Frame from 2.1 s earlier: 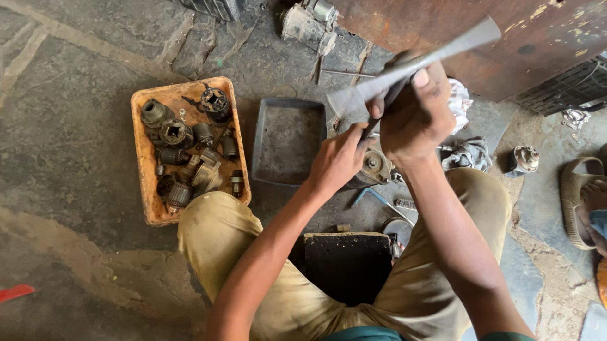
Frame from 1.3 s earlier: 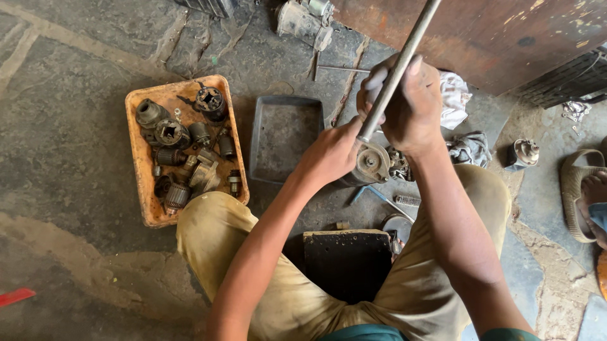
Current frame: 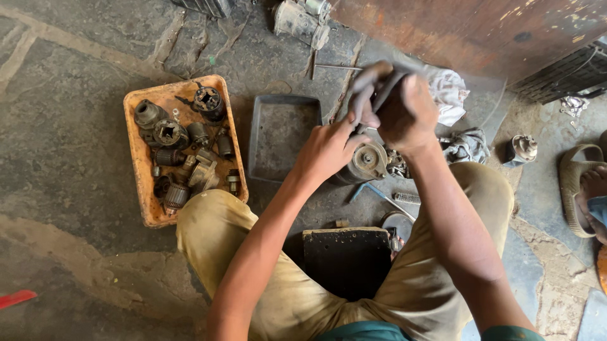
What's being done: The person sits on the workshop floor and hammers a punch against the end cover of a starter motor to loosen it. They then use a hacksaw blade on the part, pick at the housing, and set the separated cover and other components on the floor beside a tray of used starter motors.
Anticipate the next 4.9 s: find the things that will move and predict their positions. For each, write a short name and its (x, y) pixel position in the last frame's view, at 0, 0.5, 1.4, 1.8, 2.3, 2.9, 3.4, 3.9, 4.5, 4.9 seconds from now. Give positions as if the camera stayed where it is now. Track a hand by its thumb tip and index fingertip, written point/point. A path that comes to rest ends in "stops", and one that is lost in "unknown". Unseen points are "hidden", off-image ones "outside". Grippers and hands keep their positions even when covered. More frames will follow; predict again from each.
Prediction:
T-handle socket wrench: (387, 90) (396, 83) (383, 87) (379, 96) (382, 92) (385, 97) (394, 93) (373, 94) (373, 95) (366, 88)
left hand: (368, 138)/(358, 102) (377, 128)/(351, 128) (375, 149)/(353, 128) (372, 138)/(363, 97) (369, 132)/(351, 117) (371, 138)/(361, 118) (370, 139)/(346, 124) (367, 136)/(352, 119) (366, 145)/(347, 122) (365, 140)/(350, 111)
right hand: (412, 83)/(362, 90) (414, 70)/(404, 67) (364, 97)/(403, 64) (399, 83)/(380, 83) (368, 106)/(376, 72) (400, 94)/(376, 94) (369, 107)/(391, 76) (377, 95)/(369, 90) (355, 104)/(362, 77) (359, 91)/(372, 85)

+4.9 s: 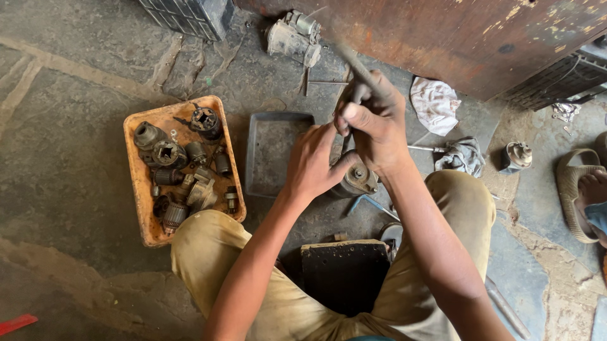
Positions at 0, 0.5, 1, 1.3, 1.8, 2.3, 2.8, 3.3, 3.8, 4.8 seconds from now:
T-handle socket wrench: (356, 104) (361, 115) (350, 109) (363, 113) (351, 111) (366, 118) (353, 120) (360, 119) (350, 119) (369, 120)
left hand: (359, 154)/(342, 126) (359, 156)/(348, 139) (362, 161)/(336, 126) (354, 152)/(353, 130) (355, 154)/(351, 141) (356, 151)/(352, 137) (351, 154)/(344, 148) (357, 150)/(350, 141) (351, 150)/(336, 115) (358, 164)/(328, 144)
right hand: (347, 108)/(360, 102) (384, 123)/(350, 112) (332, 129)/(341, 107) (343, 123)/(350, 102) (331, 127)/(335, 113) (331, 120)/(339, 113) (322, 126)/(328, 119) (325, 117)/(333, 112) (321, 121)/(327, 117) (328, 109)/(337, 106)

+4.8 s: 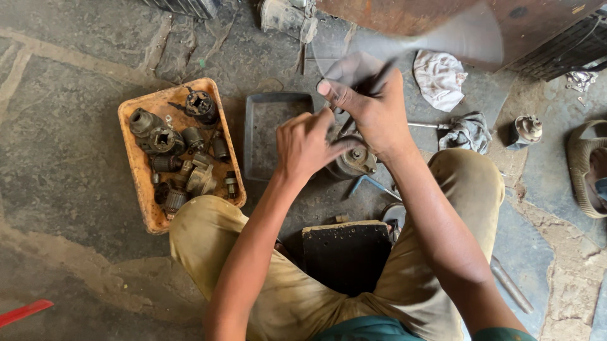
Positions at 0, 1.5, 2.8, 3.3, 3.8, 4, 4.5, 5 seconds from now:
T-handle socket wrench: (368, 97) (360, 92) (367, 81) (374, 87) (351, 91) stops
left hand: (358, 144)/(327, 124) (350, 144)/(325, 117) (349, 127)/(347, 115) (356, 128)/(355, 109) (348, 136)/(334, 116) (353, 136)/(337, 106) (349, 131)/(333, 100) (356, 138)/(333, 98)
right hand: (323, 87)/(333, 83) (321, 87)/(352, 101) (327, 79)/(339, 78) (331, 80)/(340, 77) (330, 103)/(351, 75) (358, 92)/(357, 84) (356, 99)/(348, 97) (362, 79)/(357, 70)

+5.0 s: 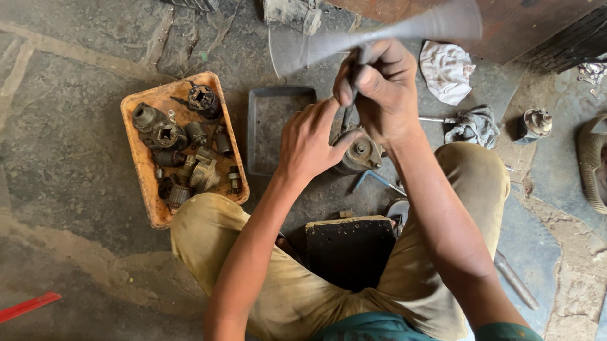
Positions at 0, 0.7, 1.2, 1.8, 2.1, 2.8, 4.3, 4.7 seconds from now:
T-handle socket wrench: (356, 83) (365, 82) (355, 88) (362, 76) (367, 74) (351, 81) (446, 64) (466, 66)
left hand: (359, 133)/(337, 92) (353, 129)/(346, 105) (348, 128)/(345, 115) (360, 129)/(340, 106) (360, 126)/(351, 109) (364, 138)/(335, 99) (348, 132)/(342, 120) (338, 125)/(331, 111)
right hand: (365, 72)/(360, 63) (359, 87)/(371, 64) (358, 61)/(348, 76) (345, 79)/(358, 64) (387, 51)/(352, 85) (331, 96)/(357, 49) (503, 17)/(455, 42) (513, 39)/(482, 45)

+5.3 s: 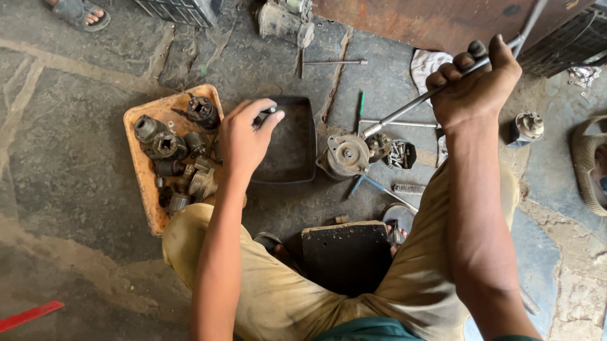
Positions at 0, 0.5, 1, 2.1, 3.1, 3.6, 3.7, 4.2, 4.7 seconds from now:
T-handle socket wrench: (455, 78) (449, 82) (420, 108) (415, 125) (416, 129) (414, 131) (411, 132) (413, 141) (411, 138)
long thin dark bolt: (267, 112) hidden hidden (300, 161) stops
left hand: (280, 113)/(271, 104) (325, 165)/(325, 125) (366, 179)/(365, 162) (367, 178)/(360, 167) (371, 179)/(368, 164) stops
right hand: (502, 39)/(479, 54) (487, 38)/(458, 69) (448, 80)/(420, 108) (437, 118)/(407, 134) (447, 125)/(407, 142) (435, 124)/(405, 133) (427, 127)/(399, 132) (433, 150)/(416, 146) (416, 138)/(416, 128)

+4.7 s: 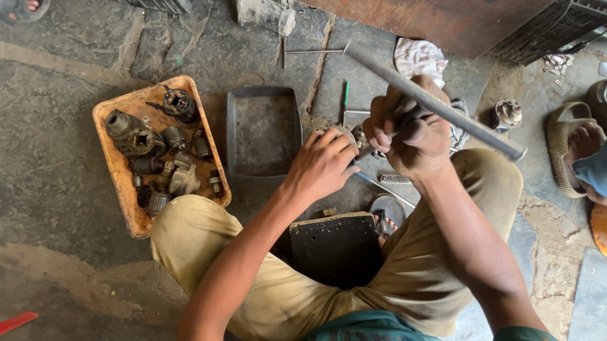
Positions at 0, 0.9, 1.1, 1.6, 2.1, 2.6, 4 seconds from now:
T-handle socket wrench: (400, 127) (389, 130) (393, 140) (394, 132) (410, 113) (407, 121) (412, 111)
right hand: (406, 127)/(405, 117) (416, 123)/(380, 139) (433, 136)/(399, 125) (425, 103)/(395, 129) (424, 109)/(412, 106) (426, 126)/(422, 95) (435, 120)/(419, 92)

